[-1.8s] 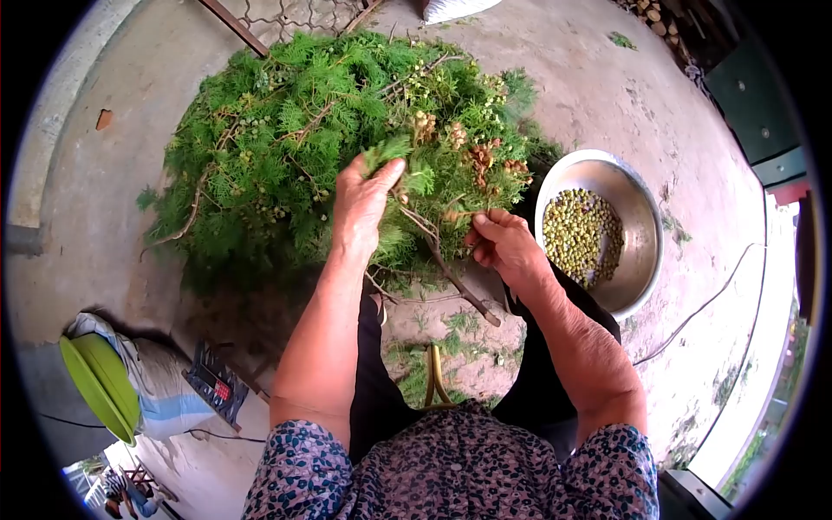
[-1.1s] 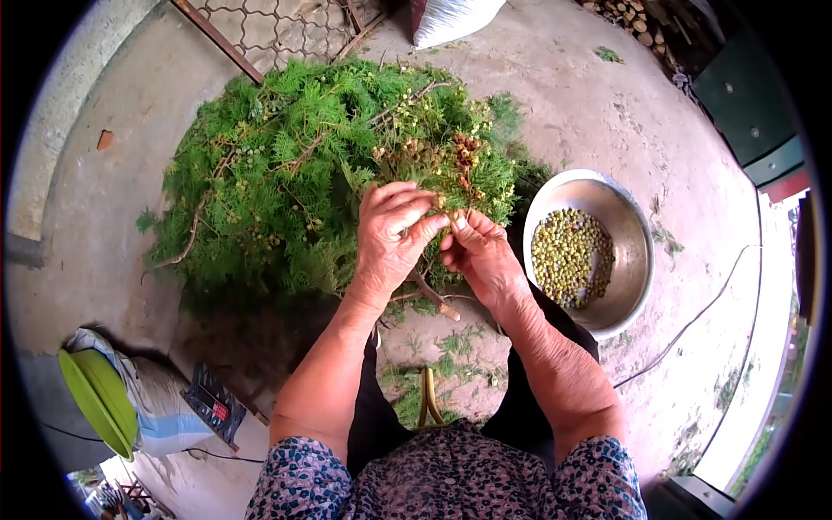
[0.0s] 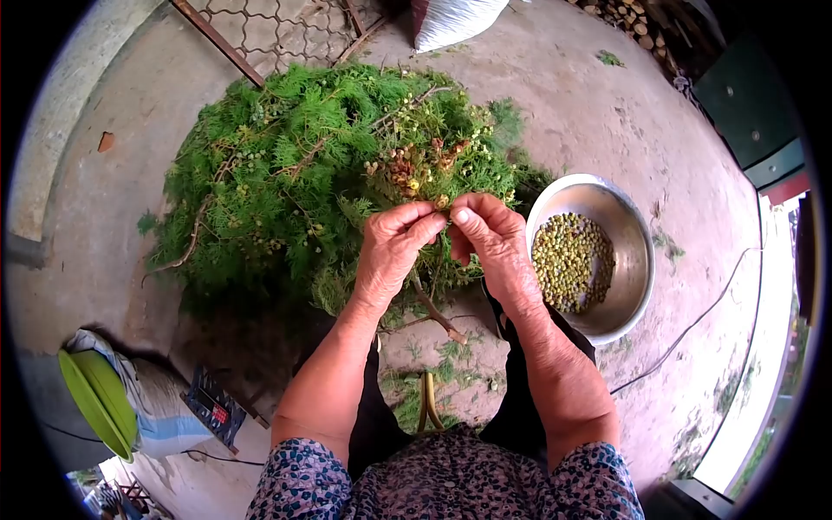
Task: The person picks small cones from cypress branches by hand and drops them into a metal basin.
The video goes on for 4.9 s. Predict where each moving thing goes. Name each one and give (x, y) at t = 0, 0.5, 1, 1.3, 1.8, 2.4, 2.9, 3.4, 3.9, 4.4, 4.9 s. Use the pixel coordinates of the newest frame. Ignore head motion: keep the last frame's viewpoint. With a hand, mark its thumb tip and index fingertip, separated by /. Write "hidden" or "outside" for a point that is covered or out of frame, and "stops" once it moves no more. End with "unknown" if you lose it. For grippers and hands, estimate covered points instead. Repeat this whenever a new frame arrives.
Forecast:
cypress branch with brown cones: (413, 201) (415, 203) (420, 210) (421, 212) (420, 212) (412, 218) (414, 213) (405, 210) stops
left hand: (441, 218)/(442, 216) (444, 222)/(444, 223) (450, 233)/(451, 230) (421, 208)/(426, 208) (427, 207)/(423, 217) (426, 207)/(428, 201) (445, 222)/(452, 218) (433, 221)/(429, 229) (448, 226)/(449, 228) (442, 214)/(445, 213) (445, 219)/(442, 209)
right hand: (459, 210)/(452, 213) (479, 200)/(464, 205) (469, 203)/(460, 216) (478, 203)/(473, 208) (436, 235)/(433, 245) (451, 227)/(452, 222) (453, 209)/(449, 224) (463, 209)/(460, 213) (457, 210)/(452, 220) (480, 196)/(473, 203) (461, 209)/(463, 214)

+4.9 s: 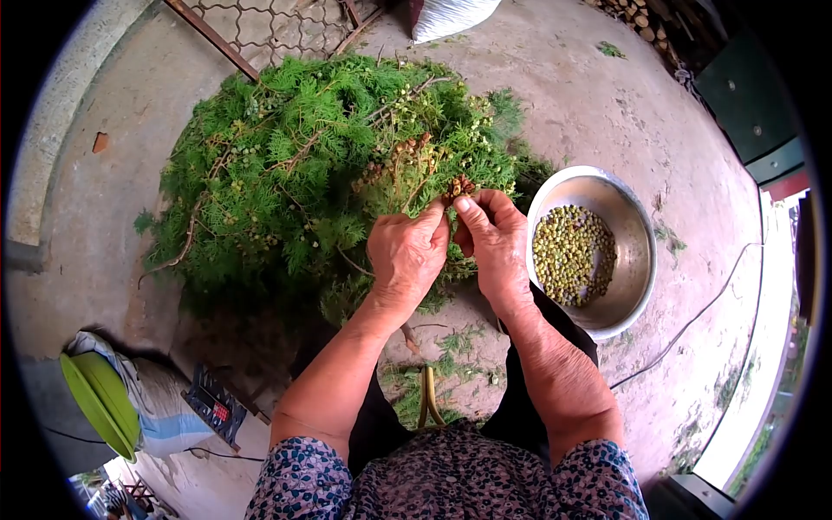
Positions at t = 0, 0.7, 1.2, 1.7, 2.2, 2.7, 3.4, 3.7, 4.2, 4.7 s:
cypress branch with brown cones: (403, 208) (404, 210) (406, 211) (406, 204) (423, 224) (414, 224) (400, 243) (398, 242) (406, 245) (415, 246)
left hand: (443, 214)/(440, 203) (440, 205)/(441, 202) (448, 213)/(447, 214) (450, 210)/(444, 218) (466, 221)/(469, 229) (467, 227)/(462, 242) (483, 239)/(483, 233) (485, 243)/(487, 219) (458, 220)/(459, 201) (386, 199)/(391, 198)
right hand: (460, 204)/(462, 209) (459, 206)/(453, 211) (468, 202)/(458, 214) (497, 188)/(490, 201) (629, 219)/(634, 227) (630, 213)/(624, 211) (552, 203)/(540, 213) (591, 216)/(578, 210) (442, 272)/(432, 262) (452, 269)/(440, 268)

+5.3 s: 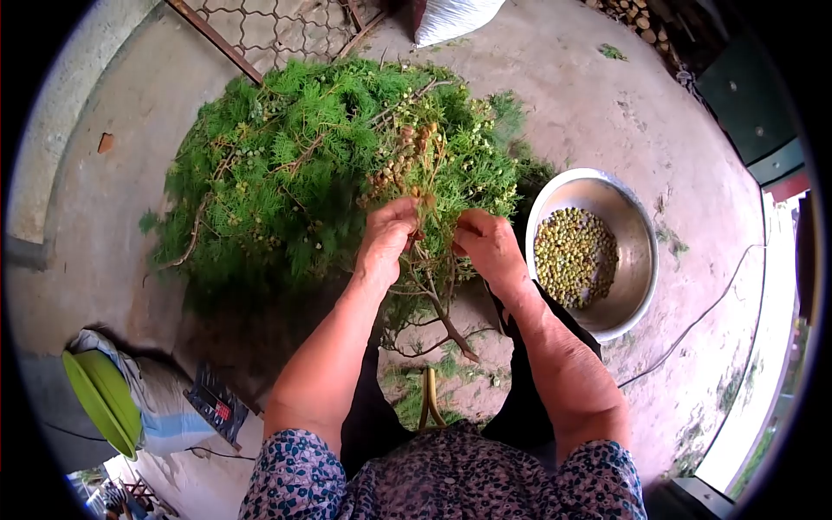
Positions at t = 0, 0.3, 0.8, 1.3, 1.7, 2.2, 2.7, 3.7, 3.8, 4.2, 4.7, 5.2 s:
cypress branch with brown cones: (426, 234) (420, 232) (418, 238) (416, 242) (426, 242) (422, 245) (429, 248) (433, 249) (435, 252) (443, 255) (419, 268) (420, 270)
left hand: (419, 210)/(424, 203) (412, 205)/(415, 202) (427, 215)/(424, 206) (446, 218)/(441, 210) (453, 231)/(444, 226) (454, 234)/(443, 232) (452, 235)/(450, 230) (464, 238)/(454, 227) (467, 247)/(462, 226) (464, 246)/(461, 236) (444, 219)/(453, 214) (441, 223)/(444, 221)
right hand: (456, 235)/(452, 226) (490, 191)/(488, 179) (432, 221)/(439, 212) (455, 196)/(451, 199) (477, 184)/(465, 186) (485, 187)/(470, 182) (459, 196)/(460, 211) (520, 201)/(517, 192) (464, 216)/(480, 206) (466, 211)/(462, 221) (429, 242)/(418, 233) (473, 195)/(466, 181)

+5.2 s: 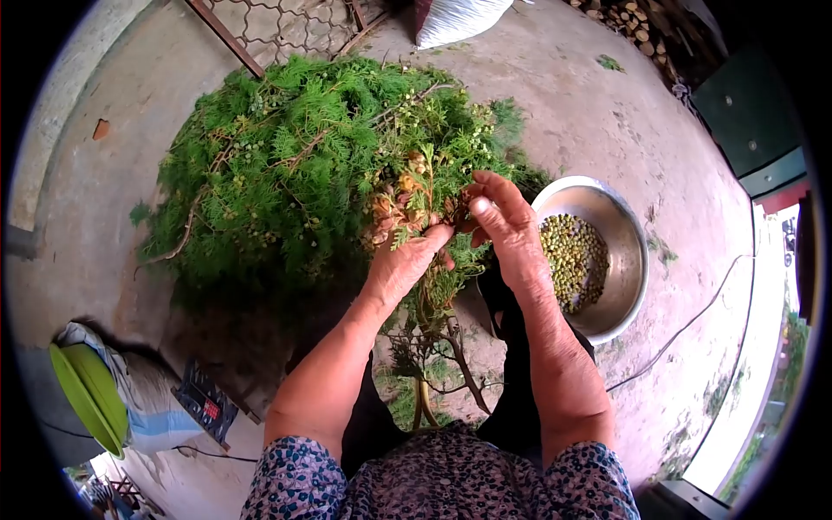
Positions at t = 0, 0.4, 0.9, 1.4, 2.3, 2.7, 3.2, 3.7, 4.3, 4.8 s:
cypress branch with brown cones: (426, 270) (423, 276) (419, 278) (425, 270) (420, 270) (418, 271) (419, 269) (425, 269) (418, 262) (409, 257)
left hand: (449, 224)/(451, 222) (454, 227)/(455, 227) (456, 233)/(458, 234) (453, 221)/(456, 230) (443, 224)/(428, 246) (437, 223)/(425, 242) (435, 221)/(432, 234) (444, 228)/(445, 240) (431, 213)/(444, 214) (422, 198)/(427, 177)
right hand: (482, 198)/(475, 184) (458, 234)/(460, 203) (460, 242)/(458, 219) (468, 202)/(467, 206) (463, 211)/(451, 211) (459, 233)/(449, 221) (452, 228)/(449, 209) (488, 192)/(470, 189) (619, 218)/(611, 218) (633, 248)/(624, 239)

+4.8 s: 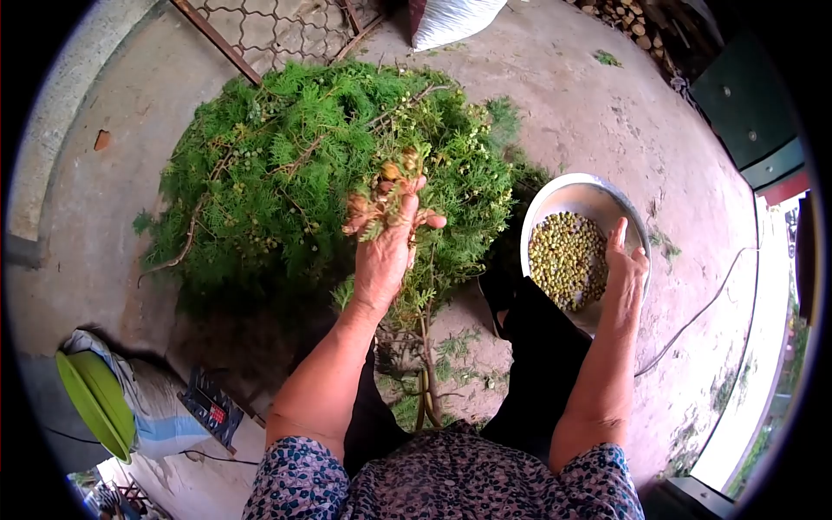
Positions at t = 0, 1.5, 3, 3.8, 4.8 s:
left hand: (414, 201)/(419, 180) (460, 259)/(470, 227) (452, 275)/(475, 247) (458, 272)/(466, 249) (440, 273)/(450, 243)
right hand: (633, 244)/(625, 235) (516, 195)/(495, 209) (513, 207)/(493, 242) (489, 280)/(491, 235) (545, 202)/(532, 216)

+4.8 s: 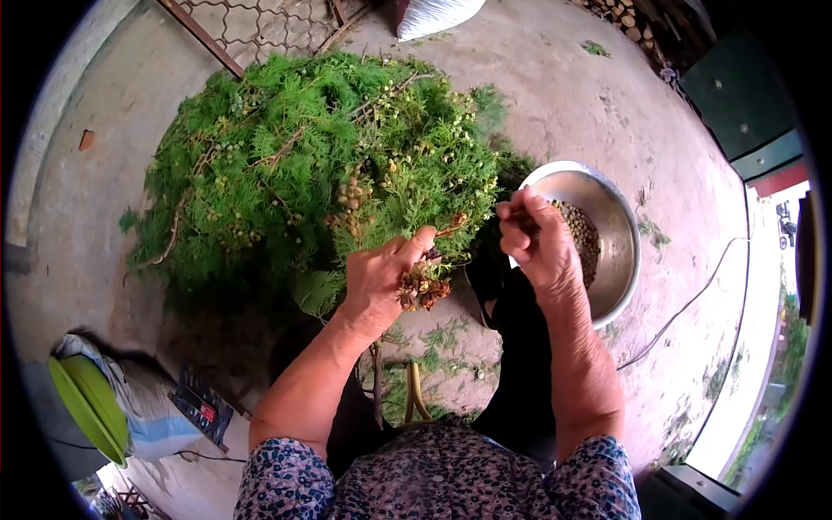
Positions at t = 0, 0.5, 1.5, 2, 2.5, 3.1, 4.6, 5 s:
left hand: (421, 262)/(430, 230) (428, 262)/(437, 230) (433, 243)/(440, 234) (445, 233)/(447, 222) (439, 246)/(437, 229) (427, 240)/(430, 228) (418, 230)/(421, 223) (426, 235)/(429, 224)
right hand: (530, 187)/(516, 201) (470, 235)/(463, 207) (623, 229)/(618, 226) (592, 197)/(577, 194) (426, 270)/(433, 220) (440, 255)/(449, 214) (444, 249)/(454, 245) (455, 233)/(451, 211)

